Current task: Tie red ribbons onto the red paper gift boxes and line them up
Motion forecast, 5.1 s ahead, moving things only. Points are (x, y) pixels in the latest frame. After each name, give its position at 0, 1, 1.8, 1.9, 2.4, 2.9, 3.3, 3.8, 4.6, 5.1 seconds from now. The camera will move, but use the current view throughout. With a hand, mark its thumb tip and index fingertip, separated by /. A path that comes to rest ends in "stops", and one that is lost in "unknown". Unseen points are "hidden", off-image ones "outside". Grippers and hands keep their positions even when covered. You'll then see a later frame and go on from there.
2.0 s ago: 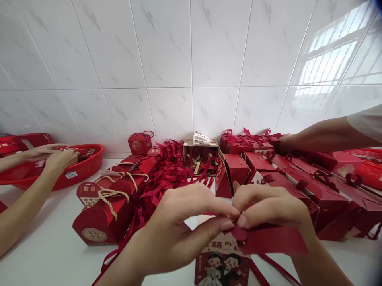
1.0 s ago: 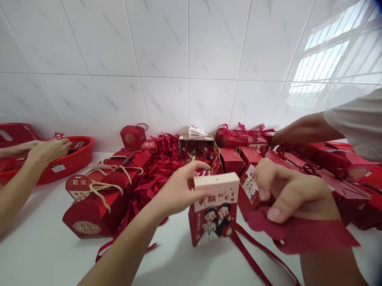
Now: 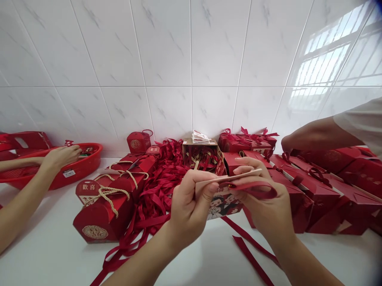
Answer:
gift box with cartoon wedding couple: (222, 197) (216, 212) (221, 207) (222, 207) (230, 184) (234, 187) (219, 223) (216, 224) (225, 218) (241, 167)
red leather handle strap: (255, 189) (223, 187) (231, 188) (233, 189) (260, 220) (276, 241) (245, 199) (240, 210) (243, 191) (273, 155)
red satin ribbon: (254, 244) (254, 244) (254, 244) (254, 244) (254, 244) (254, 244) (254, 244) (254, 244) (254, 244) (282, 263)
left hand: (213, 185)/(217, 183) (206, 182)/(214, 182) (218, 189)/(224, 186) (220, 191)/(226, 188) (224, 215)/(241, 212) (232, 223)/(235, 217) (219, 202)/(223, 205) (215, 204)/(219, 211) (222, 192)/(227, 186) outside/(279, 259)
right hand: (228, 186)/(232, 187) (219, 203)/(226, 200) (226, 200)/(231, 197) (226, 199)/(231, 197) (242, 207)/(254, 214) (257, 223)/(268, 239) (230, 207)/(224, 183) (228, 211)/(228, 213) (236, 203)/(237, 209) (259, 164)/(279, 180)

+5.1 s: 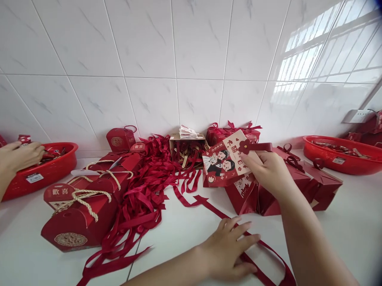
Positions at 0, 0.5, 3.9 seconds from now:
gift box with cartoon wedding couple: (226, 160) (229, 162) (217, 191)
red leather handle strap: (255, 147) (259, 145) (223, 169)
red satin ribbon: (263, 245) (236, 228) (209, 229)
left hand: (260, 278)/(260, 242) (222, 225)/(212, 224) (199, 239)/(196, 216)

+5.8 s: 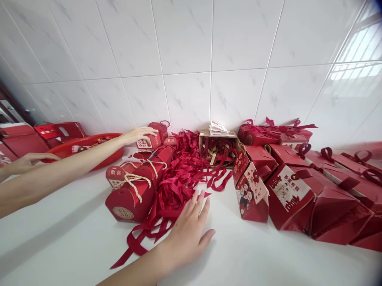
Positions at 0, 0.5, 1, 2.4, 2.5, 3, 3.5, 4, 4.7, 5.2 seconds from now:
red satin ribbon: hidden hidden hidden outside outside (352, 285) (238, 246) (230, 245) outside (262, 282)
red gift box with rope handles: (130, 202) (131, 195) (235, 266) (250, 274) (249, 275) (253, 279) (250, 285) outside outside outside
left hand: (211, 226)/(209, 199) (139, 197)/(102, 186) outside/(217, 223) (254, 252)/(256, 261) (248, 248)/(250, 260) (238, 267)/(234, 241) (217, 255)/(208, 242) (216, 255)/(206, 240) (224, 264)/(212, 245) (219, 245)/(225, 247)

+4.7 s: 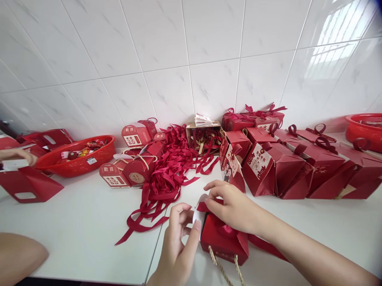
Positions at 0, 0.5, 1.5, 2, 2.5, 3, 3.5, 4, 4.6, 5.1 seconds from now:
red satin ribbon: (226, 229) (226, 226) (241, 220) (231, 219) (236, 221) (230, 220) (237, 220) (236, 221) (234, 221) (237, 218)
red gift box with rope handles: (224, 237) (224, 236) (224, 228) (222, 229) (221, 228) (229, 229) (238, 230) stops
left hand: (198, 219)/(192, 210) (195, 207)/(201, 209) (172, 191)/(171, 187) (216, 208)/(207, 207) (214, 213)/(197, 224) (216, 211)/(208, 225) (213, 213)/(205, 223) (208, 211)/(194, 226) (205, 237)/(207, 249) (195, 208)/(192, 209)
right hand: (208, 200)/(217, 214) (211, 201)/(219, 217) (256, 211)/(259, 222) (234, 215)/(251, 226) (248, 216)/(254, 230) (253, 216)/(267, 224) (256, 204)/(268, 221) (254, 205)/(278, 221) (272, 250)/(281, 270) (285, 213)/(272, 204)

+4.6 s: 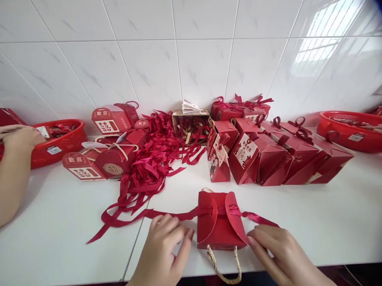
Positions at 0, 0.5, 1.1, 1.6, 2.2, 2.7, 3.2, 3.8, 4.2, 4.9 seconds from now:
red satin ribbon: (218, 211) (220, 208) (221, 211) (228, 219) (230, 217) (236, 134) (229, 165) (225, 191) (219, 205) (215, 204)
left hand: (188, 229)/(189, 240) (177, 200)/(175, 202) (149, 186)/(150, 184) (210, 140)/(207, 143) (208, 133)/(219, 139) (236, 137)/(230, 165) (226, 170)/(232, 183) (161, 200)/(166, 186) unknown
right hand: (252, 235)/(258, 252) (265, 201)/(254, 193) unknown

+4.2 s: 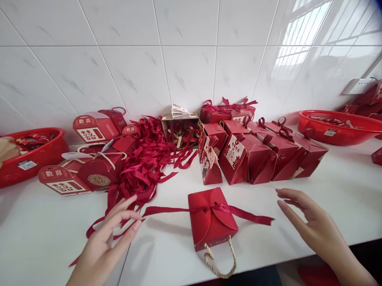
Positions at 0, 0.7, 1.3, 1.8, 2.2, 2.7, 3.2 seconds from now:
red gift box with rope handles: (212, 218) (210, 218) (214, 225) (216, 227) stops
right hand: (277, 205)/(274, 197) (226, 201)/(243, 204) (230, 201)/(232, 212) (213, 214)/(219, 219) (218, 221)/(220, 221) (226, 220)/(232, 221) (231, 217)/(236, 218)

